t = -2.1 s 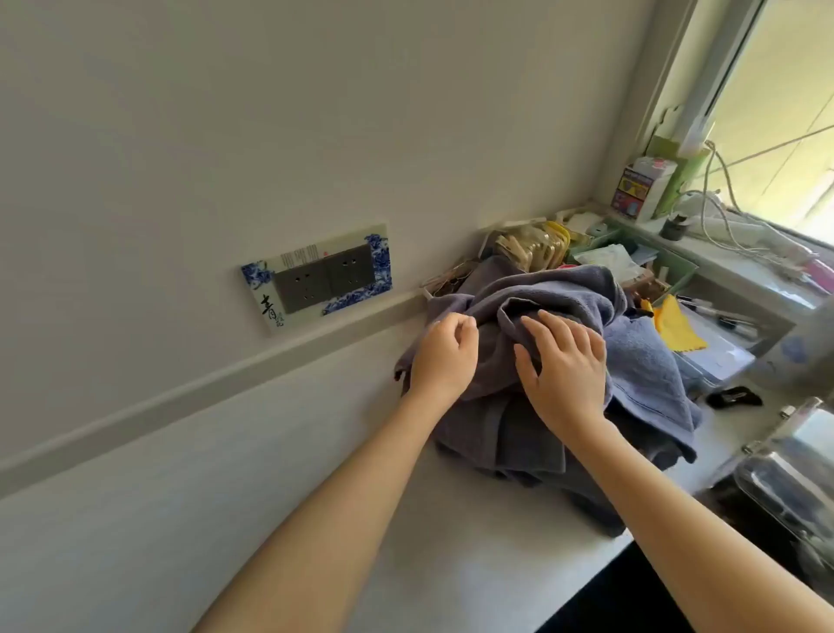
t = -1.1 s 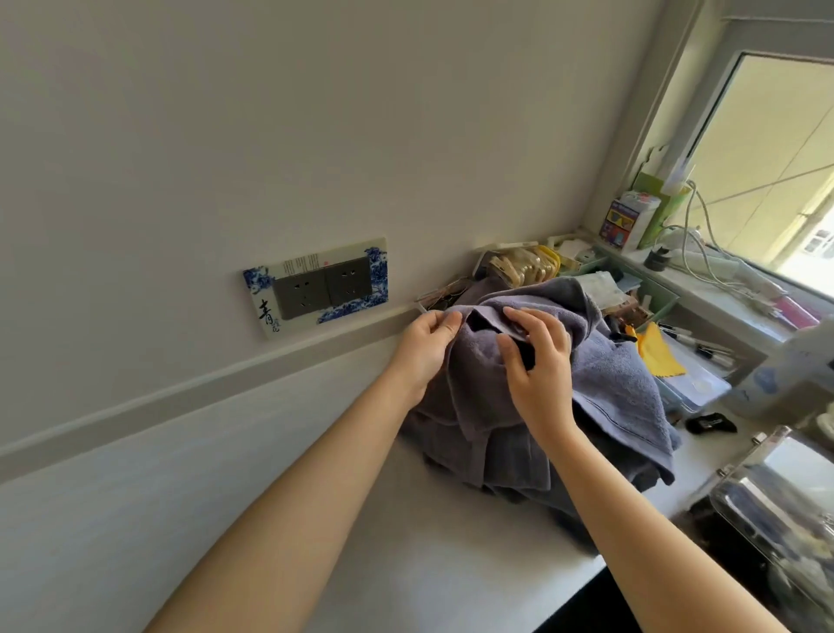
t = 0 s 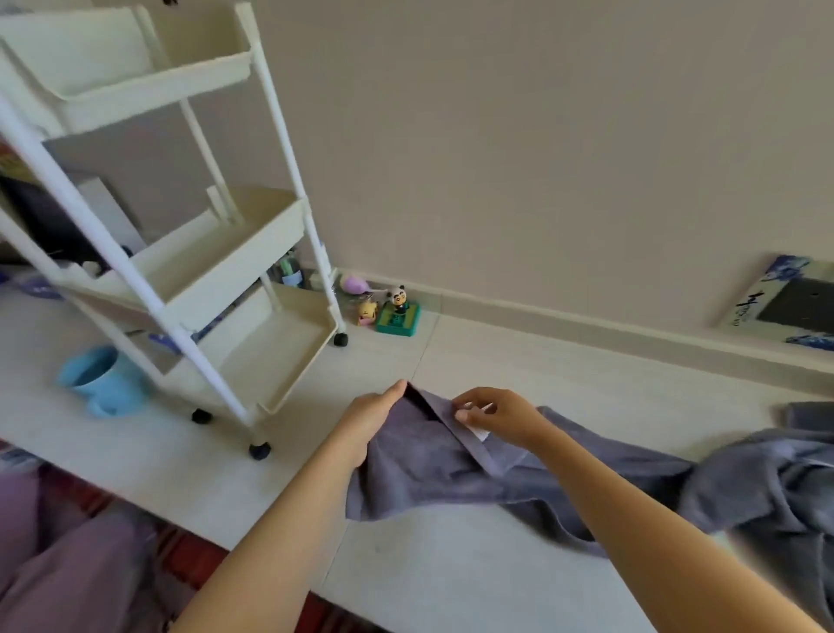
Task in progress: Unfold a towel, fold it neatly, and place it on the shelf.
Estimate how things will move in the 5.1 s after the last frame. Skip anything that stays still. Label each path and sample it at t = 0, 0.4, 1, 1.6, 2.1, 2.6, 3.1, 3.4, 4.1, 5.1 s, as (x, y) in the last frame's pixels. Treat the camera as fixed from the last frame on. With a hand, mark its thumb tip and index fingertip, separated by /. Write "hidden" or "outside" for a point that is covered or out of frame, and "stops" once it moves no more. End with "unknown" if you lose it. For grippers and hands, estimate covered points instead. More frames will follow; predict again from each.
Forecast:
gray-purple towel: (599, 476) (552, 500) (451, 491) (456, 494) (484, 487) (513, 488) (542, 505) (553, 515) (623, 535) (689, 538)
left hand: (407, 375)/(407, 406) (345, 425)/(346, 440) (337, 411)/(338, 432) (345, 414)/(342, 419) (421, 400)/(416, 388) (460, 390)/(458, 363) (527, 420)/(525, 388) (539, 437)/(537, 402) (624, 478)/(610, 440) (814, 453)/(800, 463)
right hand: (455, 416)/(452, 410) (421, 471)/(422, 466) (400, 345)/(396, 341) (434, 374)/(445, 374) (471, 403)/(483, 392) (554, 467)/(570, 452) (570, 477)/(588, 458) (593, 505)/(624, 482) (761, 464)/(766, 476) outside

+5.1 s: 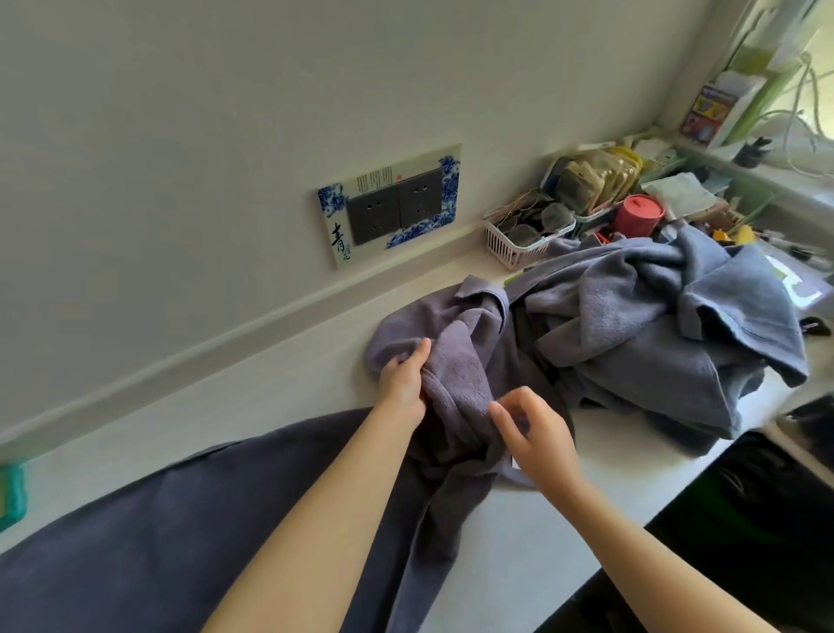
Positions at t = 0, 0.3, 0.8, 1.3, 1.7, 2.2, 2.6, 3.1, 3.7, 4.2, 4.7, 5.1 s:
gray-purple towel: (397, 489) (397, 484) (399, 493) (431, 529) (403, 576) (511, 491) (632, 438) (634, 379) (679, 342) (690, 347) (692, 329) (676, 318)
left hand: (432, 340)/(433, 350) (427, 314)/(453, 316) (417, 306)/(426, 312) (491, 310)/(494, 285) (497, 371)/(509, 331) (605, 316)/(604, 339) (758, 269)/(749, 304) (598, 238)/(590, 252) (739, 175)/(718, 186) (810, 201)/(792, 215) (737, 184)/(698, 194) (698, 88)/(664, 107)
right hand: (488, 403)/(500, 415) (452, 338)/(446, 316) (506, 323)/(496, 335) (545, 374)/(535, 351) (511, 388)/(509, 377) (651, 346)/(630, 345) (758, 268)/(745, 273) outside outside (828, 227)/(818, 211) outside (818, 212)/outside

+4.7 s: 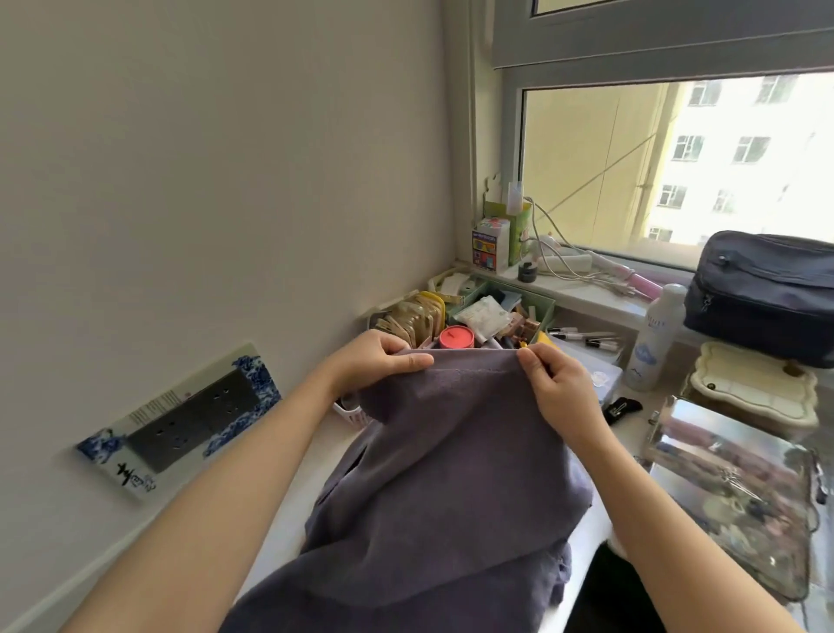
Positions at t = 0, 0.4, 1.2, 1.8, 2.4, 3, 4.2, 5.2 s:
gray-purple towel: (437, 509) (430, 495) outside outside outside outside outside outside
left hand: (433, 359)/(405, 376) (383, 287)/(372, 301) outside outside outside unknown
right hand: (521, 350)/(519, 372) (500, 367)/(525, 397) (75, 533)/(133, 559) outside outside unknown

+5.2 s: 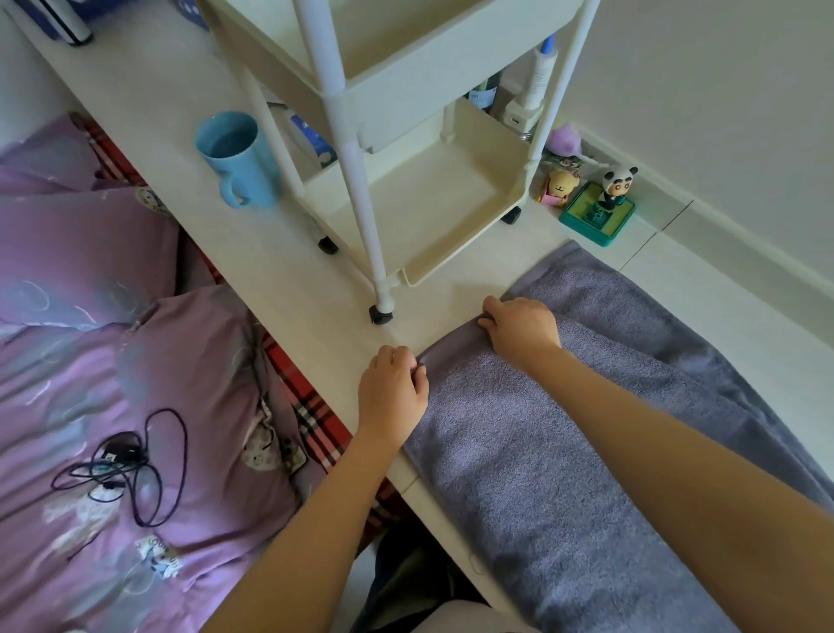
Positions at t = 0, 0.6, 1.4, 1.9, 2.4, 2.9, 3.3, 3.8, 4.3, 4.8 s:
gray-purple towel: (573, 457) (588, 455) (606, 443) (609, 435) (591, 431) (594, 435) (607, 419) (607, 428) (616, 439) (617, 476)
left hand: (415, 371)/(406, 376) (414, 354)/(398, 367) (468, 368)/(464, 332) (468, 366)/(463, 331) (467, 366)/(461, 335) (570, 269)/(558, 267) (560, 236)/(551, 247) (549, 244)/(542, 250) (605, 335)/(609, 299) (677, 396)/(683, 349)
right hand: (482, 309)/(493, 308) (484, 308)/(494, 307) (517, 303)/(538, 298) (561, 311)/(557, 297) (553, 272)/(577, 263) (581, 273)/(595, 265) (634, 269)/(643, 285) (657, 286)/(667, 313) (639, 362)/(641, 341) (733, 477)/(741, 454)

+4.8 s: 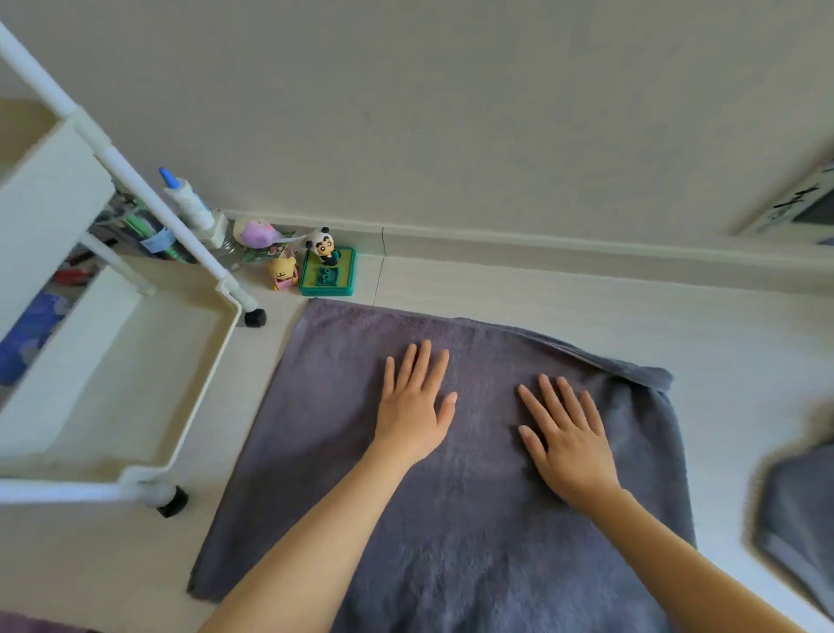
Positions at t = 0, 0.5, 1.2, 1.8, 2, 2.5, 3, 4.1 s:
gray-purple towel: (456, 483) (481, 485) (494, 454) (485, 451) (487, 452) (479, 451) (484, 457) (455, 471)
left hand: (450, 390)/(438, 345) (554, 390)/(525, 343) (546, 386)/(517, 348) (544, 385)/(514, 348) (545, 385)/(515, 349) (544, 386)/(516, 350) (562, 386)/(550, 343) (445, 458)/(431, 404)
right hand: (525, 418)/(528, 390) (651, 398)/(667, 380) (666, 309)/(689, 333) (642, 331)/(675, 340) (645, 330)/(677, 332) (649, 329)/(658, 342) (586, 390)/(586, 358) (526, 531)/(532, 483)

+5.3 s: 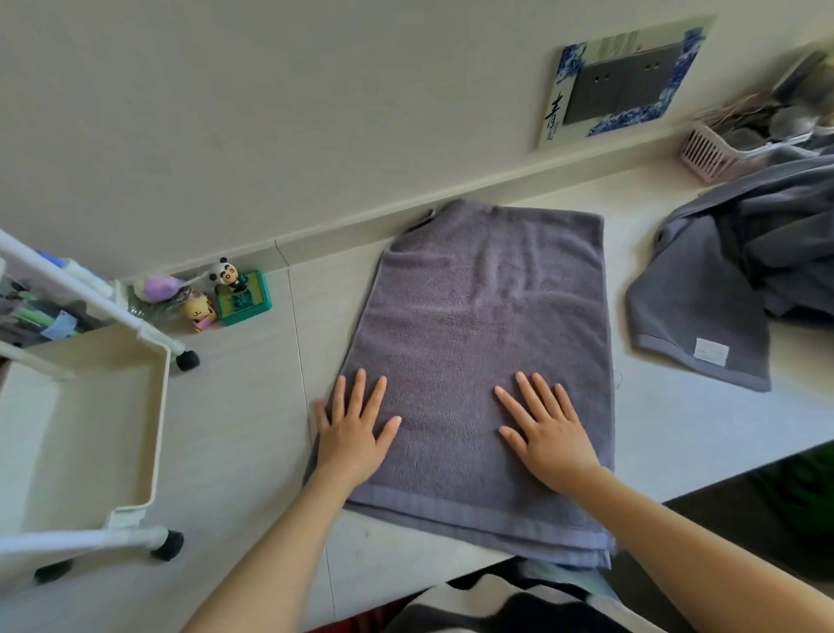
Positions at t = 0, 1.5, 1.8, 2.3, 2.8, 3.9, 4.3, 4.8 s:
gray-purple towel: (476, 365) (482, 367) (495, 396) (498, 370) (494, 357) stops
left hand: (395, 417)/(377, 377) (438, 485)/(427, 479) (462, 462)/(440, 473) (448, 381)/(433, 379) (443, 346)/(434, 343) (514, 412)/(504, 379) (468, 432)/(464, 389) (472, 482)/(472, 440)
right hand: (507, 415)/(510, 392) (494, 480)/(503, 486) (537, 455)/(552, 469) (537, 386)/(549, 383) (546, 347)/(556, 348) (581, 357)/(572, 338) (552, 398)/(551, 371) (536, 465)/(527, 439)

